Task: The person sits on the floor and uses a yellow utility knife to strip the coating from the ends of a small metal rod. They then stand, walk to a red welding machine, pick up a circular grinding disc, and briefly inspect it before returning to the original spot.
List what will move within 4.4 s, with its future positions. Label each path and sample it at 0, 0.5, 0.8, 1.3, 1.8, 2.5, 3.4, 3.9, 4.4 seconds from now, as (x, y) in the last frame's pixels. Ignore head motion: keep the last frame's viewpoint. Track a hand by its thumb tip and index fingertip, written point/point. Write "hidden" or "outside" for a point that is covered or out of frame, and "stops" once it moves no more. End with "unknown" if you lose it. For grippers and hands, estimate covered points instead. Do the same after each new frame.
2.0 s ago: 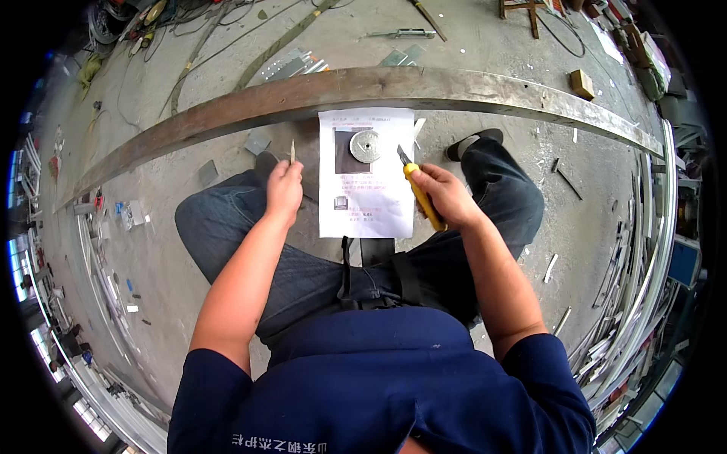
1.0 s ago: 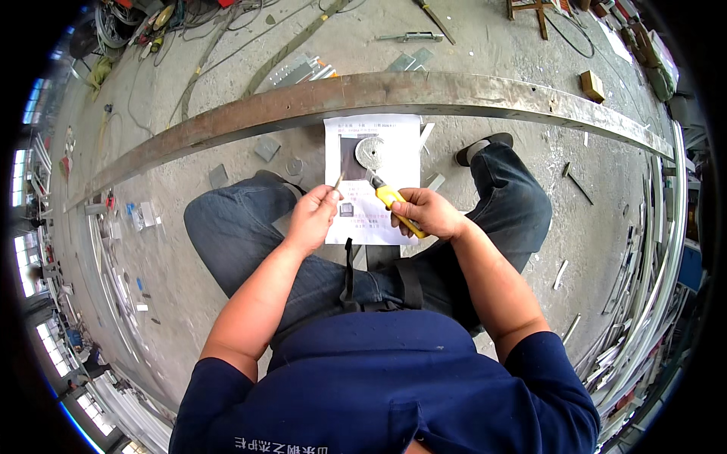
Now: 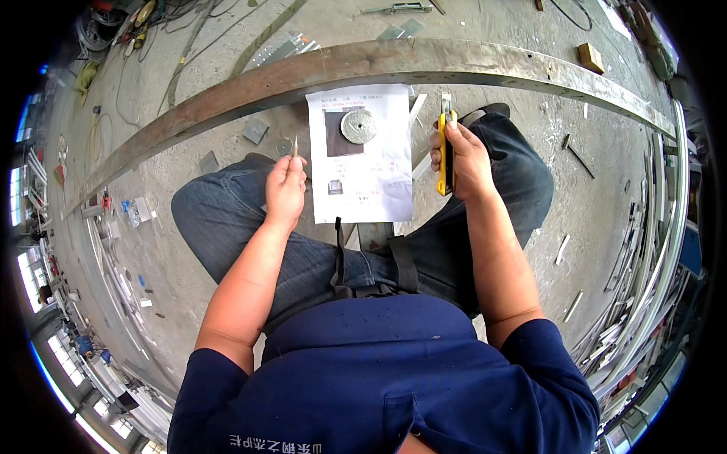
yellow utility knife: (446, 148) (443, 150) (427, 153) (418, 165) (574, 265) (506, 409) (460, 239) (374, 205) (353, 206)
small pencil-like pointed rod: (294, 152) (298, 151) (300, 153) (308, 156) (302, 152) (300, 153) (302, 150) (312, 177) (327, 182)
left hand: (296, 158)/(305, 164) (300, 156)/(309, 164) (301, 158)/(309, 166) (310, 161)/(317, 167) (304, 158)/(311, 165) (301, 159)/(310, 167) (304, 157)/(313, 164) (312, 183)/(322, 185) (326, 189)/(338, 189)
right hand: (450, 120)/(437, 128) (446, 122)/(431, 131) (430, 130)/(416, 140) (414, 145)/(399, 149) (605, 296)/(585, 289) (607, 423)/(592, 417) (468, 253)/(475, 240) (362, 198)/(357, 198) (346, 219)/(356, 210)

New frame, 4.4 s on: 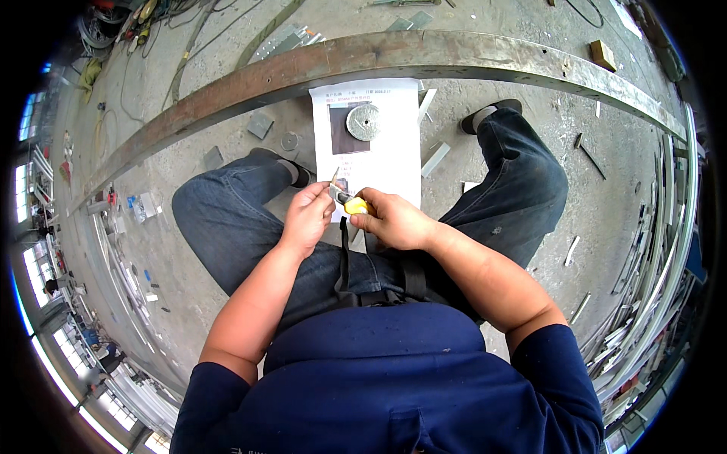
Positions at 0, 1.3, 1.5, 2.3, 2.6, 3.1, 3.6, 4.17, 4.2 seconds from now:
yellow utility knife: (359, 207) (350, 227) (349, 229) (351, 228) (352, 227) (352, 227) (353, 225) (361, 249) (363, 253)
small pencil-like pointed rod: (332, 182) (323, 213) (324, 211) (324, 210) (324, 209) (325, 209) (326, 209) (346, 245) (350, 249)
left hand: (330, 189)/(343, 189) (322, 224)/(329, 230) (323, 226)/(332, 232) (325, 226)/(334, 228) (327, 223)/(333, 225) (332, 223)/(333, 230) (330, 221)/(330, 224) (345, 255)/(353, 249) (346, 261)/(354, 255)
right hand: (351, 220)/(362, 210) (347, 242)/(350, 223) (347, 243)/(352, 225) unknown

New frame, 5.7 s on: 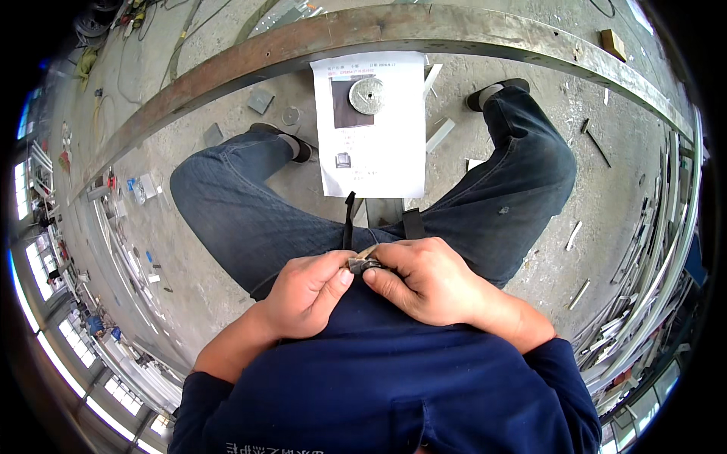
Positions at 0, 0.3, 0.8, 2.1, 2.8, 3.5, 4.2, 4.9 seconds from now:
yellow utility knife: (373, 266) (377, 273) (375, 282) (377, 267) (372, 278) stops
small pencil-like pointed rod: (359, 258) (355, 273) (359, 275) (349, 267) (352, 268) (356, 272) stops
left hand: (352, 272)/(361, 262) (351, 283)/(357, 275) (352, 287)/(360, 279) (345, 276)/(347, 271) (344, 279)/(346, 275) (347, 281)/(349, 276) (351, 286)/(352, 273) (348, 287)/(351, 277)
right hand: (367, 280)/(388, 274) (372, 284)/(394, 281) (371, 297)/(384, 288) (375, 282)/(390, 273) (371, 289)/(390, 280) (369, 293)/(389, 286) stops

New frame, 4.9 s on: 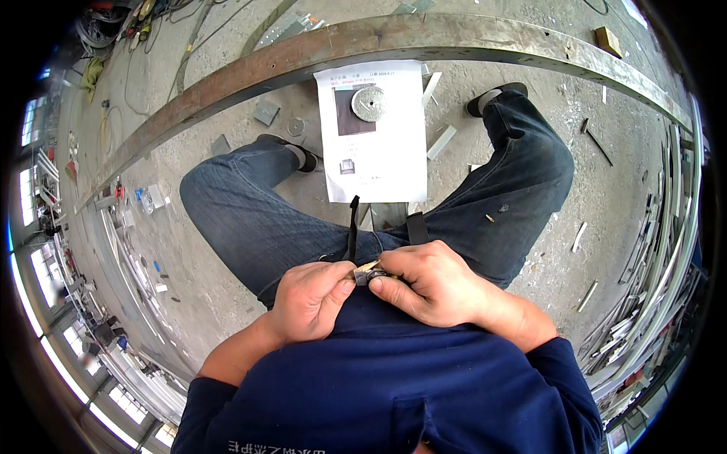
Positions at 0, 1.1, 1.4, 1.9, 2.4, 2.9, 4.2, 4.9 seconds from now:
yellow utility knife: (377, 276) (459, 203) (377, 268) (371, 272) (392, 258) (373, 277) (380, 268) (413, 241)
small pencil-like pointed rod: (360, 270) (356, 278) (361, 262) (361, 265) (345, 265) (362, 269) (363, 265) (358, 273)
left hand: (353, 282)/(355, 272) (351, 285)/(354, 277) (356, 276)/(360, 264) (363, 284)/(359, 270) (352, 277)/(346, 275) (366, 290)/(362, 273) (353, 277)/(355, 269) (353, 282)/(354, 273)
right hand: (374, 287)/(391, 281) (436, 226)/(439, 241) (376, 281)/(390, 273) (369, 284)/(387, 277) (385, 272)/(404, 270) (370, 289)/(386, 282) (378, 279)/(395, 274) (401, 258)/(416, 261)

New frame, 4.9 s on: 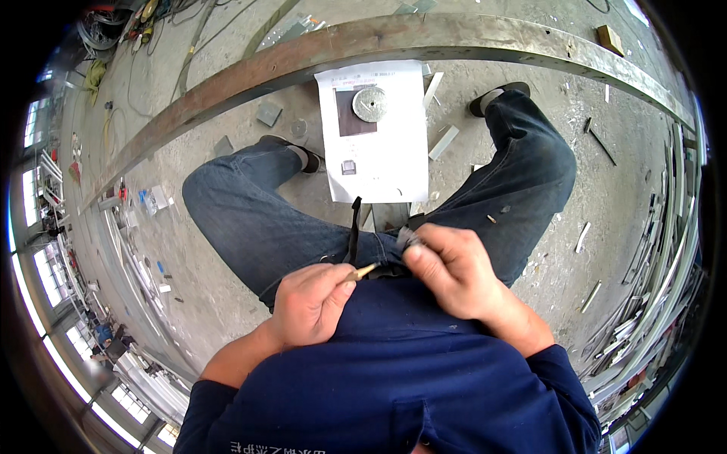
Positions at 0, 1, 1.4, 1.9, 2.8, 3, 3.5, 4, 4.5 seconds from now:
yellow utility knife: (413, 242) (387, 267) (407, 252) (437, 219) (377, 267) (426, 217) (390, 245) (383, 262) (374, 265)
right hand: (401, 259)/(416, 262) (386, 281)/(405, 278) (404, 264)/(418, 266) (415, 245)/(427, 257) (377, 280)/(395, 277) (414, 238)/(425, 251) (385, 265)/(404, 264) (383, 272)/(402, 271) (375, 280)/(394, 275)

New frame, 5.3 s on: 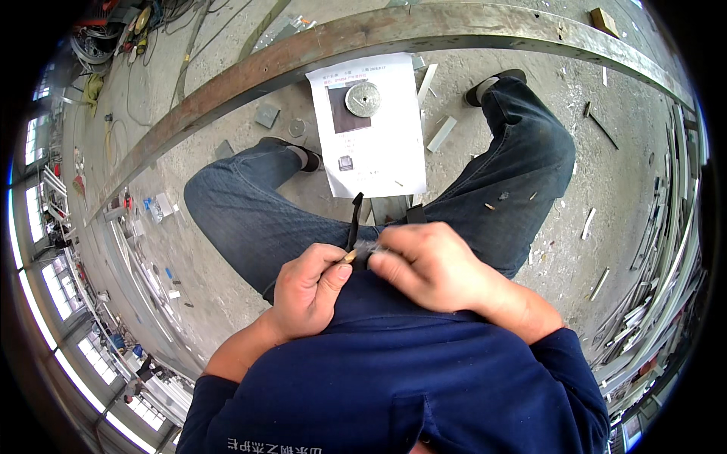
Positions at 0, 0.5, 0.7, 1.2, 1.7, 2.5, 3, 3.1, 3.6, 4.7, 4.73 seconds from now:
yellow utility knife: (374, 250) (397, 225) (373, 259) (385, 235) (445, 175) (425, 106) (415, 76) (415, 76) hidden hidden hidden
small pencil-like pointed rod: (346, 259) (350, 263) (348, 262) (350, 257) (324, 225) (381, 152) (482, 95) (547, 121) (495, 254) hidden hidden
left hand: (348, 266)/(346, 263) (347, 266)/(347, 267) (348, 265)/(348, 266) (345, 264)/(351, 267) (322, 232)/(334, 243) (370, 180)/(374, 179) (325, 147)/(321, 147) (314, 139)/(313, 147) (304, 116)/(295, 133) (261, 266)/(265, 270) (277, 271)/(280, 276)
right hand: (378, 258)/(396, 256) (384, 250)/(399, 251) (372, 271)/(391, 266) (380, 253)/(399, 254) (437, 177)/(448, 182) (380, 151)/(372, 149) (474, 101)/(474, 98) (532, 115)/(533, 110) (491, 251)/(489, 255) (523, 47)/(518, 46) (516, 36)/(512, 37)

